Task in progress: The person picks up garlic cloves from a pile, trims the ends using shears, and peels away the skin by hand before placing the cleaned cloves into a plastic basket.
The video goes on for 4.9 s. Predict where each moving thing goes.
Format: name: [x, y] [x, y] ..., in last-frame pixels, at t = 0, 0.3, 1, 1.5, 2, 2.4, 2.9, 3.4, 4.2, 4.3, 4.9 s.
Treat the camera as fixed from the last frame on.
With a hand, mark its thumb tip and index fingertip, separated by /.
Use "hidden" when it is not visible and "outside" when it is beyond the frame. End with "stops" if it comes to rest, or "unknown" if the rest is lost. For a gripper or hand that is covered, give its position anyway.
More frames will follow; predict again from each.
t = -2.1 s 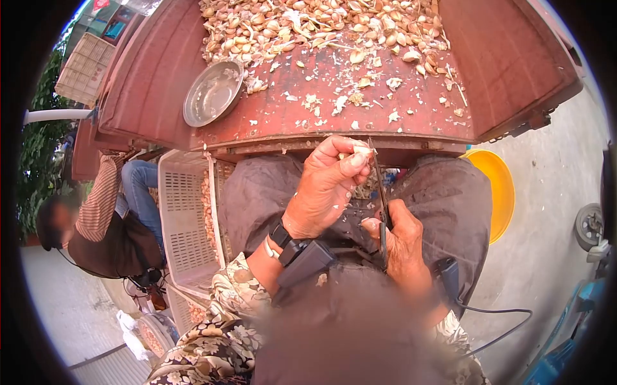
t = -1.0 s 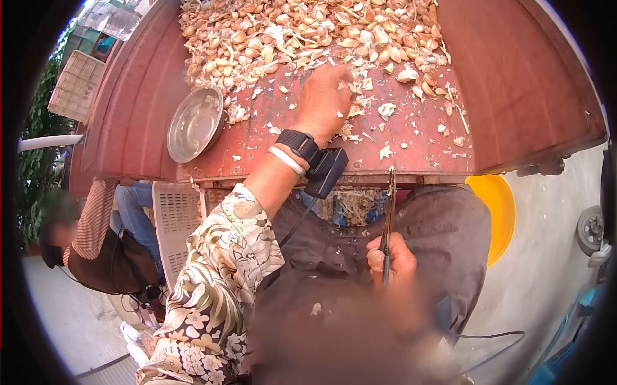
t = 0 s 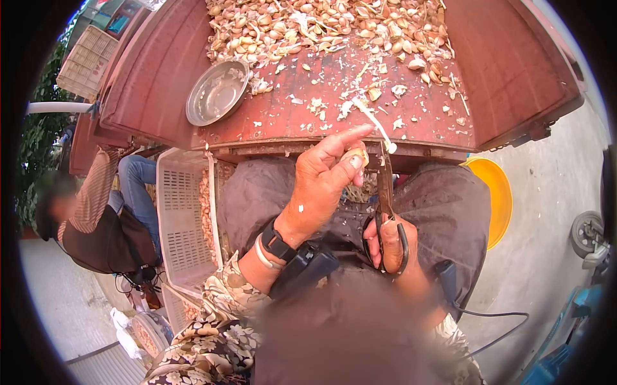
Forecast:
metal shears with black loop handles: [386, 200] [403, 199] [414, 196] [426, 188] [389, 205] [410, 201] [416, 194] [390, 220] [273, 206] [240, 208] [159, 233]
garlic clove with long stem: [357, 157] [290, 179] hidden hidden hidden hidden hidden hidden hidden hidden hidden
plump whitish garlic clove: [416, 64] [416, 64] [416, 64] [401, 96] [369, 156] [354, 162] [352, 206] [349, 251] [247, 249] [221, 248] hidden
left hand: [361, 160]/[367, 132] [292, 178]/[295, 163] [281, 128]/[289, 113] [417, 68]/[413, 67] [376, 161]/[378, 160] [354, 162]/[359, 160] [180, 221]/[179, 220] [343, 259]/[348, 244] [248, 252]/[241, 241] [222, 248]/[214, 241] [165, 248]/[162, 239]
right hand: [376, 224]/[373, 235] [397, 213]/[379, 224] [410, 212]/[382, 212] [407, 208]/[400, 205] [370, 228]/[398, 227] [414, 210]/[386, 231] [409, 206]/[390, 221] [347, 259]/[351, 242] [249, 250]/[259, 242] [223, 247]/[234, 242] [152, 251]/[162, 249]

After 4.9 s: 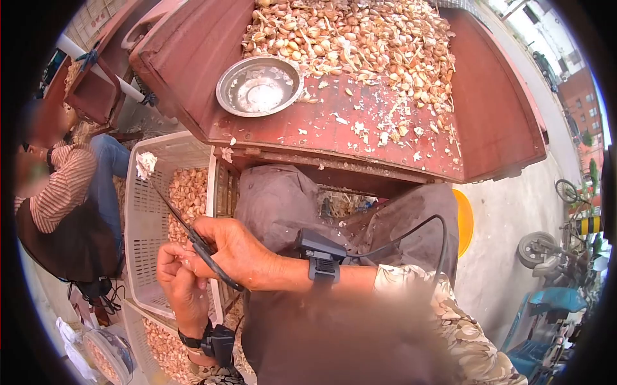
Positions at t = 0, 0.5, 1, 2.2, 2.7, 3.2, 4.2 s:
metal shears with black loop handles: [195, 238] [348, 149] [458, 156] [463, 162] [430, 172] [438, 206] [515, 235]
tan garlic clove: hidden hidden hidden [397, 93] [427, 134] [433, 169] hidden
left hand: [186, 260]/[182, 247] [268, 179]/[275, 164] [422, 109]/[425, 108] [399, 92]/[400, 90] [430, 131]/[425, 126] [436, 176]/[429, 167] [442, 132]/[445, 126]
right hand: [184, 264]/[196, 261] [315, 166]/[321, 170] [436, 162]/[434, 166] [448, 165]/[443, 169] [422, 193]/[437, 192] [426, 235]/[450, 231] [507, 233]/[511, 233]

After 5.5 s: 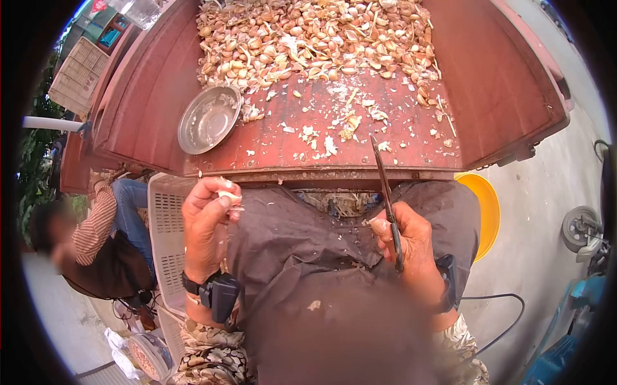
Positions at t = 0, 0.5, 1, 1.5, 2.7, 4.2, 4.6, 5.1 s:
metal shears with black loop handles: [389, 204] [386, 153] [377, 142] [368, 190] [361, 194] [382, 177] [379, 188] [381, 180]
garlic clove with loose white skin: hidden hidden [314, 83] [311, 131] [324, 149] hidden hidden hidden
small tan garlic clove: hidden hidden hidden [303, 88] [303, 88] [317, 87] [227, 168] hidden
left hand: [227, 198]/[230, 189] [309, 63]/[310, 56] [310, 82]/[311, 75] [299, 135]/[308, 123] [327, 155]/[325, 142] [317, 90]/[314, 89] [225, 171]/[229, 161] [321, 80]/[312, 85]
right hand: [370, 219]/[383, 228] [369, 161]/[383, 176] [367, 159]/[385, 161] [345, 203]/[372, 199] [343, 216]/[373, 210] [365, 187]/[370, 201] [361, 194]/[376, 205] [363, 195]/[377, 202]

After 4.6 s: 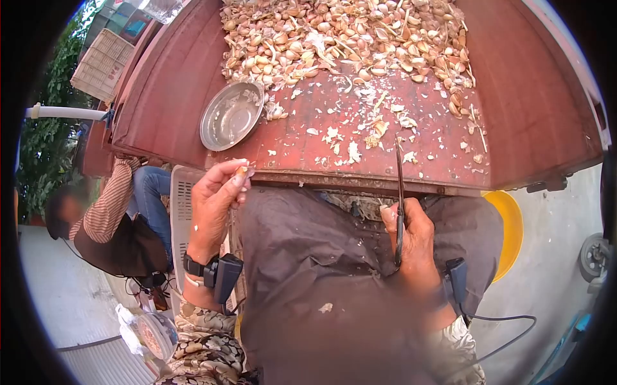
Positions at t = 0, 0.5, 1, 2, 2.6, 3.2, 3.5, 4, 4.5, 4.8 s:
metal shears with black loop handles: [400, 204] [403, 195] [400, 200] [395, 200] [394, 205] [394, 205] [401, 205] [444, 196] [412, 203] [413, 200]
plump yellowish garlic clove: hidden hidden hidden hidden hidden hidden hidden [432, 114] [396, 137] [401, 137]
left hand: [240, 174]/[246, 164] [347, 82]/[337, 86] [341, 99]/[343, 88] [350, 104]/[348, 97] [317, 123]/[323, 98] [389, 78]/[399, 72] [449, 96]/[446, 86] [425, 127]/[431, 109] [389, 144]/[397, 127] [398, 149]/[398, 131]
right hand: [379, 209]/[395, 221] [382, 210]/[396, 217] [383, 210]/[397, 221] [376, 221]/[396, 216] [376, 230]/[397, 219] [383, 233]/[404, 215] [385, 232]/[408, 218] [421, 201]/[432, 202] [391, 212]/[410, 221] [392, 214]/[414, 221]

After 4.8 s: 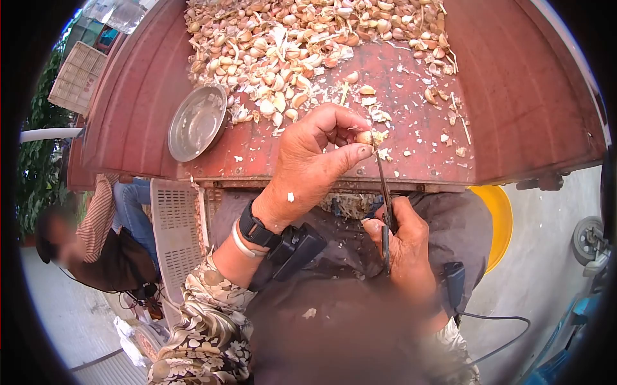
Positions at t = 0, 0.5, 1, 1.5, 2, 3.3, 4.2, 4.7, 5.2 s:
metal shears with black loop handles: [387, 204] [383, 203] [418, 191] [404, 207] [400, 223] [413, 203] [397, 212] [398, 200] [380, 214]
plump yellowish garlic clove: [367, 138] [363, 141] [374, 189] [337, 213] [356, 237] hidden hidden hidden hidden
left hand: [364, 152]/[363, 131] [358, 149]/[359, 129] [372, 205]/[378, 184] [329, 221]/[336, 198] [349, 245]/[352, 226] [365, 93]/[366, 86] [337, 144]/[342, 132] [363, 80]/[354, 84] [355, 167]/[354, 147]
right hand: [363, 222]/[389, 227] [362, 225]/[384, 233] [375, 200]/[388, 195] [380, 223]/[390, 217] [370, 245]/[369, 243] [382, 215]/[389, 221] [381, 216]/[376, 234] [377, 213]/[381, 223] [356, 229]/[382, 228]

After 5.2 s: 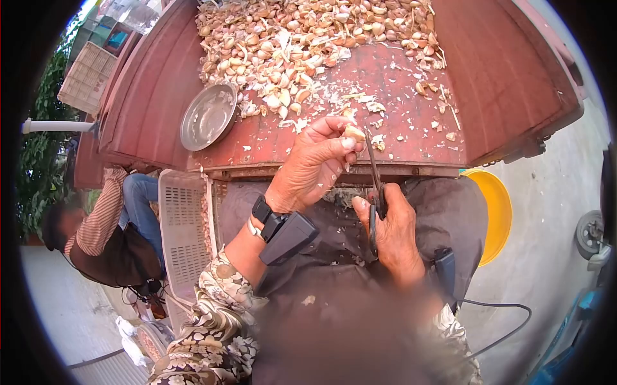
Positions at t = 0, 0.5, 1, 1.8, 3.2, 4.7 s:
metal shears with black loop handles: [376, 190] [372, 193] [380, 192] [397, 180] [367, 197] [357, 193]
tan garlic clove: [354, 133] [341, 144] [316, 143] hidden hidden hidden
tan garlic clove: hidden hidden hidden hidden [339, 156] [320, 146]
left hand: [350, 142]/[349, 126] [341, 149]/[341, 135] [306, 145]/[312, 137] [344, 103]/[344, 98] [340, 156]/[340, 147] [325, 152]/[323, 139]
right hand: [354, 203]/[379, 204] [353, 206]/[380, 208] [362, 192]/[378, 214] [378, 183]/[381, 198] [344, 215]/[373, 212] [337, 212]/[366, 205]

